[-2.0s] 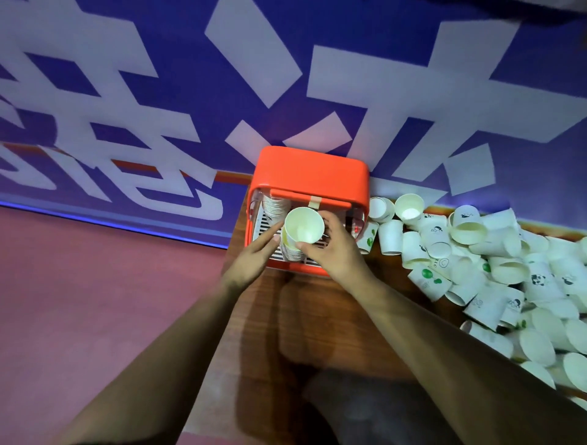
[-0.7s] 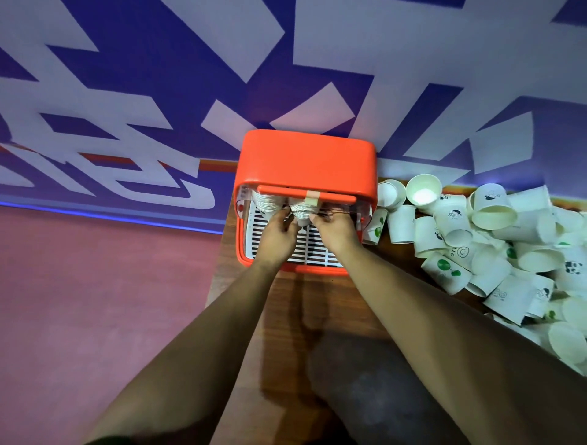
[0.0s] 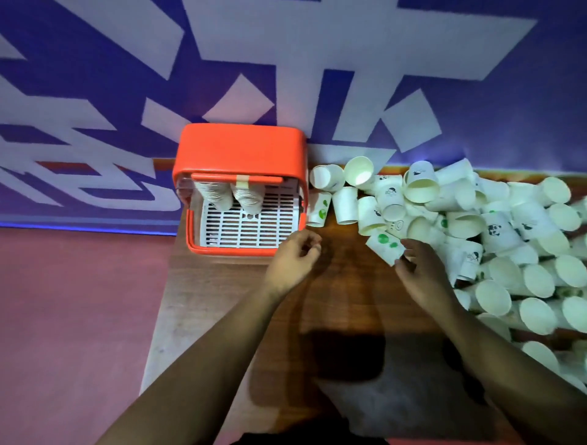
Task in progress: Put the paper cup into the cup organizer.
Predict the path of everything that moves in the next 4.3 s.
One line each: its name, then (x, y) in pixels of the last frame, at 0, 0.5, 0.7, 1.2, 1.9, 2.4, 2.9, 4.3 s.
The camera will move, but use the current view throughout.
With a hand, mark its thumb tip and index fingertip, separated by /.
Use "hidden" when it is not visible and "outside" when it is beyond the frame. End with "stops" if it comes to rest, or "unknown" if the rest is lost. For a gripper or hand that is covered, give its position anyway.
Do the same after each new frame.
paper cup with green print: (385, 246) (398, 250) (392, 260) (390, 281) (402, 340) (402, 340) (402, 340) (362, 297)
paper cup with green print: (460, 299) (430, 294) (426, 294) (421, 296) (424, 306) (393, 300) (385, 308) (339, 268)
paper cup with line drawing: (448, 261) (448, 261) (448, 261) (448, 261) (448, 261) (448, 261) (448, 261) (429, 280)
left hand: (317, 248)/(320, 245) (394, 261)/(401, 236) (389, 263)/(396, 241) (391, 301)/(380, 274) (377, 336)/(382, 296) (407, 336)/(401, 296) (394, 338)/(396, 300) (360, 286)/(343, 259)
right hand: (397, 262)/(401, 245) (451, 304)/(452, 281) (447, 304)/(449, 283) (436, 313)/(442, 288) (449, 310)/(445, 301) (445, 297)/(422, 311) (438, 330)/(433, 330) (441, 282)/(440, 278)

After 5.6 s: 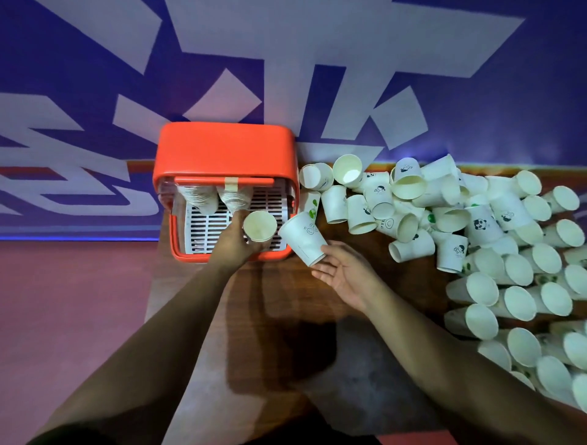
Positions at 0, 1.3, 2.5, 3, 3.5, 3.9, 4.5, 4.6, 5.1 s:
paper cup with line drawing: (304, 239) (274, 229) stops
paper cup with dark print: (360, 215) (360, 215) (360, 215) (360, 215) (371, 227) (367, 255) (327, 295) (322, 323) (306, 434)
paper cup with smiley drawing: (398, 226) (398, 226) (398, 226) (398, 226) (408, 228) (398, 233) (424, 259) (424, 264) (396, 290)
paper cup with dark print: (378, 196) (378, 196) (378, 196) (378, 196) (378, 196) (391, 210) (391, 222) stops
left hand: (269, 244)/(253, 219) (254, 221)/(258, 211) (268, 237)/(258, 223) (354, 233)/(355, 215) (387, 225)/(380, 202) (403, 213)/(388, 222) (377, 268)/(365, 252) (388, 280)/(367, 255) (330, 417)/(320, 332)
right hand: (320, 248)/(318, 244) (280, 254)/(286, 223) (308, 242)/(312, 228) (413, 279)/(418, 262) (398, 240)/(405, 237) (407, 244)/(407, 245) (429, 269)/(431, 266) (430, 273)/(433, 270) (402, 297)/(404, 294)

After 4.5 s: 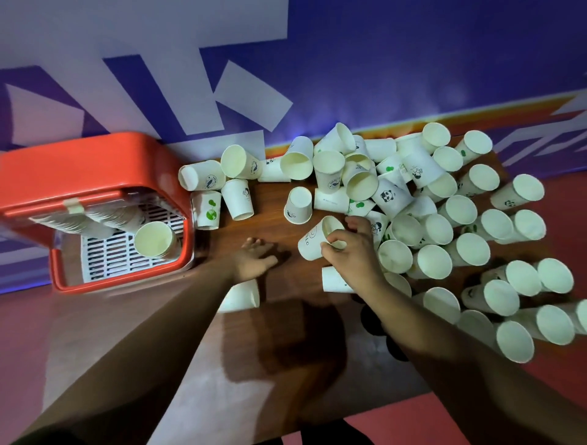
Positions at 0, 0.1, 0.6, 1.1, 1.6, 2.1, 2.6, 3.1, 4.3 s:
paper cup with dark print: (238, 295) (224, 328) outside (246, 429) (214, 340) (100, 252) (126, 228) (140, 246) hidden
paper cup with smiley drawing: (321, 239) (320, 243) (289, 278) (260, 283) (267, 262) (195, 238) (192, 235) (141, 227) (148, 243)
left hand: (280, 258)/(275, 243) (277, 269)/(270, 246) (220, 428)/(217, 338) (230, 439)/(255, 384) (215, 363)/(212, 320) (117, 265)/(85, 250) (140, 246)/(114, 217) (125, 248)/(122, 225) (139, 268)/(141, 258)
right hand: (324, 248)/(326, 245) (325, 252)/(327, 249) (293, 284)/(296, 280) (266, 286)/(269, 281) (271, 266)/(274, 259) (186, 240)/(201, 210) (184, 236)/(205, 208) (124, 240)/(151, 207) (231, 274)/(236, 250)

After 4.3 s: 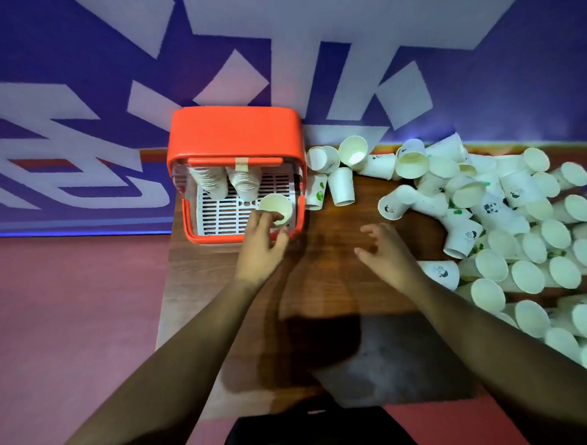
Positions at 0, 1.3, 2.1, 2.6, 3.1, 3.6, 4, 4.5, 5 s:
paper cup with panda print: (438, 274) (473, 240) (349, 235) (357, 223) (348, 213) (289, 203) (275, 210) stops
paper cup with dark print: (397, 202) (397, 204) (295, 229) (273, 198) (274, 212) (272, 215) hidden hidden hidden
left hand: (283, 230)/(282, 221) (405, 212)/(385, 194) (307, 229)/(287, 210) (286, 212)/(261, 179) (284, 232)/(265, 196) (264, 211)/(264, 198) (260, 208)/(267, 205) (258, 215)/(255, 210) (392, 269)/(379, 258)
right hand: (355, 251)/(360, 231) (458, 251)/(461, 232) (347, 231)/(350, 213) (358, 219)/(381, 209) (343, 214)/(361, 191) (284, 217)/(300, 187) (273, 226)/(280, 188) (292, 222)/(305, 196) (512, 281)/(523, 257)

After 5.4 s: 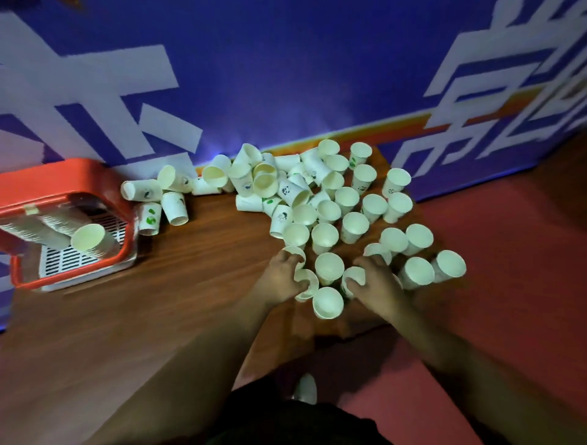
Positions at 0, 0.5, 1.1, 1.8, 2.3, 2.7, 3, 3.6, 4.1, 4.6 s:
white paper cup: (305, 284) (307, 282) (266, 257) (29, 242) (77, 231) (85, 238) hidden hidden hidden hidden
paper cup with green print: (327, 303) (328, 304) (308, 254) (126, 217) (109, 205) (88, 219) (82, 233) (89, 238) stops
white paper cup: (293, 257) (293, 257) (293, 257) (293, 257) (293, 257) (293, 257) (293, 257) (293, 257) (293, 257) (280, 256)
left hand: (309, 284)/(299, 262) (310, 295)/(307, 292) (250, 253)/(249, 258) (37, 239)/(9, 229) (85, 241)/(66, 219) (83, 251)/(74, 226) (53, 232)/(65, 227) (61, 248)/(60, 238) (184, 263)/(182, 257) (286, 265)/(265, 237)
right hand: (346, 282)/(355, 266) (332, 321)/(336, 314) (310, 266)/(316, 264) (113, 229)/(127, 195) (91, 212)/(112, 183) (72, 227)/(91, 202) (71, 247)/(82, 216) (92, 246)/(105, 220) (258, 254)/(275, 234) (322, 282)/(337, 258)

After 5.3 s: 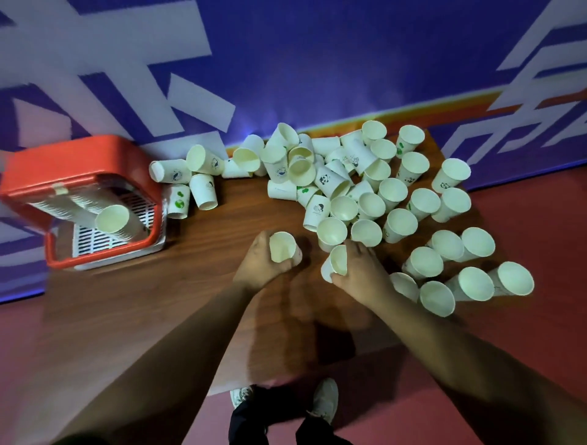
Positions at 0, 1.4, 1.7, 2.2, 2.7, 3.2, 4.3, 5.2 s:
white paper cup: (284, 248) (115, 219) (118, 219) hidden hidden hidden hidden hidden
paper cup with yellow print: (336, 262) (124, 198) (115, 205) (122, 215) (120, 216) (120, 216) (120, 216) hidden
paper cup with panda print: (316, 212) (316, 212) (316, 212) (316, 212) (316, 212) (316, 212) (279, 229) (61, 207)
white paper cup: (331, 233) (331, 233) (331, 233) (331, 233) (331, 233) (331, 233) (329, 228) (147, 224)
left hand: (295, 260)/(277, 235) (122, 234)/(106, 206) (109, 238)/(108, 218) (102, 225)/(109, 214) (118, 255)/(117, 250) (287, 229)/(283, 217) (282, 234)/(279, 237) (64, 212)/(38, 189)
right hand: (330, 274)/(346, 241) (105, 205)/(127, 173) (101, 218)/(111, 182) (112, 229)/(117, 196) (190, 232)/(206, 212) (335, 231)/(345, 214) (336, 229)/(338, 226) (133, 219)/(136, 219)

